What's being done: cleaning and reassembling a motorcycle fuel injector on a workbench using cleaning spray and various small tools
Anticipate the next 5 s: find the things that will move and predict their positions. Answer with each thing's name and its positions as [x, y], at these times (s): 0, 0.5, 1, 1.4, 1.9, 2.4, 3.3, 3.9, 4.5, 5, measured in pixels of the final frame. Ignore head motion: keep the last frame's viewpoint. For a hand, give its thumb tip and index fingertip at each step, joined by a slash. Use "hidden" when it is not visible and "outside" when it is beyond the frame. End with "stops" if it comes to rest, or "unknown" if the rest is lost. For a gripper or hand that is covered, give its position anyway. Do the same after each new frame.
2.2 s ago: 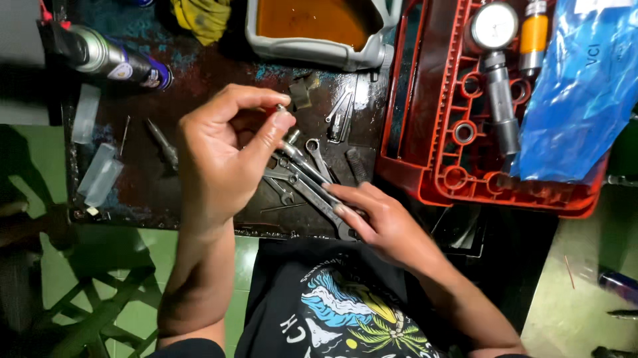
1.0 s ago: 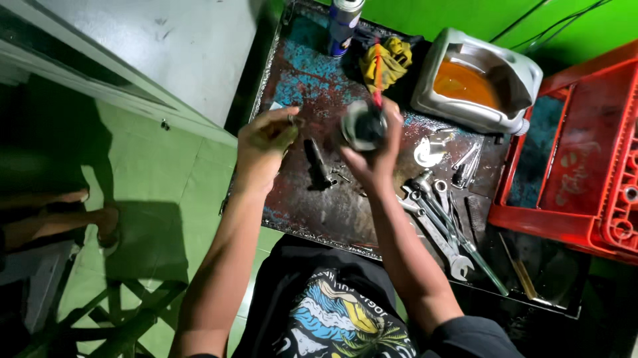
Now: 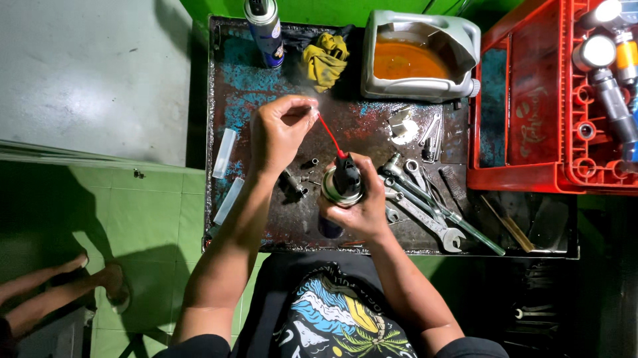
spray can with red straw: [341, 191] [340, 188] [346, 177] [346, 178] [345, 175] [298, 98] [269, 108] stops
small silver injector nozzle: [314, 111] [306, 106] [331, 112] [334, 107] [334, 108] [201, 108] [294, 150] [317, 163] [340, 139] [356, 139]
left hand: [315, 113]/[316, 105] [305, 101]/[306, 100] [334, 111]/[337, 114] [346, 112]/[337, 120] [347, 108]/[339, 117] [208, 111]/[203, 105] [299, 151]/[297, 145] [325, 166]/[321, 159] [343, 141]/[339, 135] [357, 140]/[351, 137]
right hand: [321, 196]/[341, 156] [322, 194]/[341, 158] [324, 181]/[348, 152] [326, 182]/[347, 153] [326, 181]/[347, 152] [288, 115]/[299, 74] [325, 183]/[321, 169] [410, 81]/[417, 72] [435, 58]/[426, 52] [386, 135]/[388, 128]

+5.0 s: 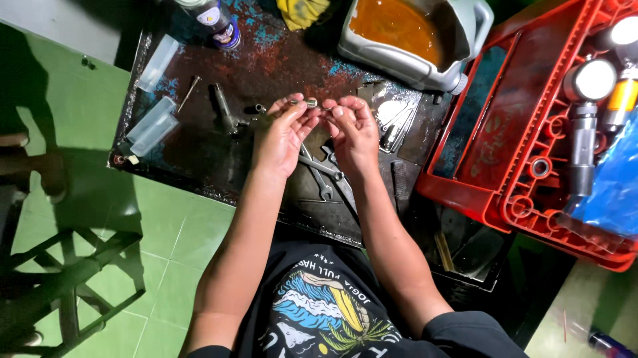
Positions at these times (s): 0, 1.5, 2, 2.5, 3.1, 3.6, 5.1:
small silver injector nozzle: [305, 102] hidden hidden hidden [240, 122] [240, 122] [256, 162]
dark metal fuel injector body: [223, 107] [223, 107] [222, 105] [209, 140] [203, 119] [200, 119] [185, 124]
left hand: [304, 103]/[300, 98] [214, 107]/[212, 100] [240, 115]/[232, 106] [231, 136]/[234, 125] [227, 144]/[233, 131] [225, 142]/[233, 132] [222, 153]/[231, 139]
right hand: [337, 109]/[343, 102] [275, 112]/[262, 109] [262, 130]/[265, 127] [256, 135]/[258, 130] [263, 147]/[266, 142] [250, 144]/[254, 140] [264, 169]/[266, 159]

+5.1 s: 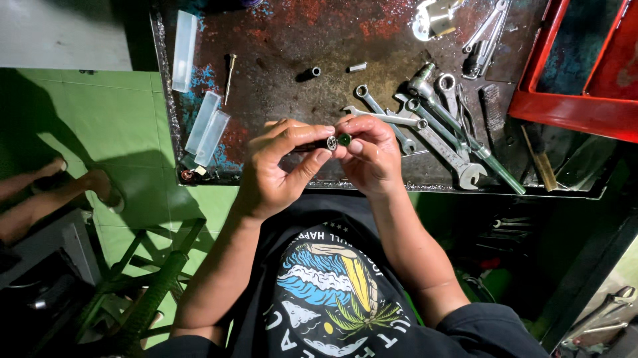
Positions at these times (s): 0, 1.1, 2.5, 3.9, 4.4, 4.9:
dark metal fuel injector body: [313, 145] [316, 148] [635, 192] hidden hidden [478, 157]
left hand: [329, 152]/[332, 132] [325, 153]/[335, 129] [603, 184]/[626, 166] outside [617, 148]/[634, 140] [519, 187]/[514, 171]
right hand: [350, 144]/[346, 131] [337, 148]/[344, 131] outside outside outside [520, 133]/[562, 149]

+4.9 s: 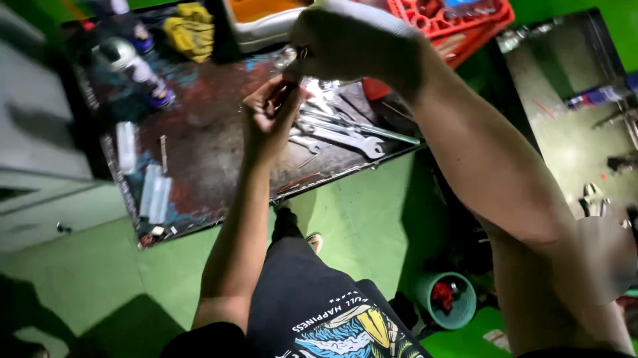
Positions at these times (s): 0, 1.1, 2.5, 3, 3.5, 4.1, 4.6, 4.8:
dark metal fuel injector body: [284, 92] [143, 64] [170, 73] [207, 66] [241, 58] [244, 75] [229, 139] [230, 136]
left hand: [299, 87]/[306, 89] [156, 58]/[169, 59] [187, 67]/[197, 65] [227, 64]/[227, 57] [252, 63]/[257, 57] [253, 74]/[249, 86] [251, 119]/[252, 92] [255, 119]/[264, 105]
right hand: [289, 68]/[316, 67] [149, 36]/[152, 23] [164, 29]/[187, 41] [185, 32]/[240, 40] [209, 25]/[255, 31] [230, 51]/[260, 64] [271, 112]/[283, 119] [267, 154]/[280, 151]

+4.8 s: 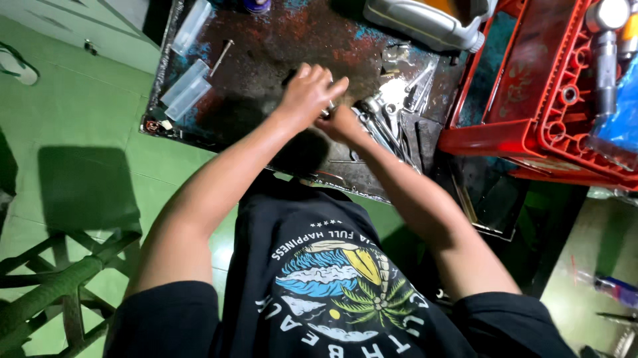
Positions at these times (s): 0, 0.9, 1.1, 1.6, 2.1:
dark metal fuel injector body: [297, 84] [271, 113] [268, 116] [272, 111] [271, 110]
small silver combination wrench: [330, 121] [283, 122] [274, 122] [297, 142] [297, 140]
small silver combination wrench: [343, 128] [343, 128] [343, 128] [324, 123] [331, 97]
left hand: [331, 84]/[350, 79] [269, 94]/[286, 105] [268, 98]/[280, 113] [280, 120]/[252, 81] [278, 116]/[272, 103]
right hand: [315, 120]/[328, 126] [292, 132]/[289, 124] [280, 133]/[278, 124] [336, 131]/[340, 134] [334, 108]/[328, 100]

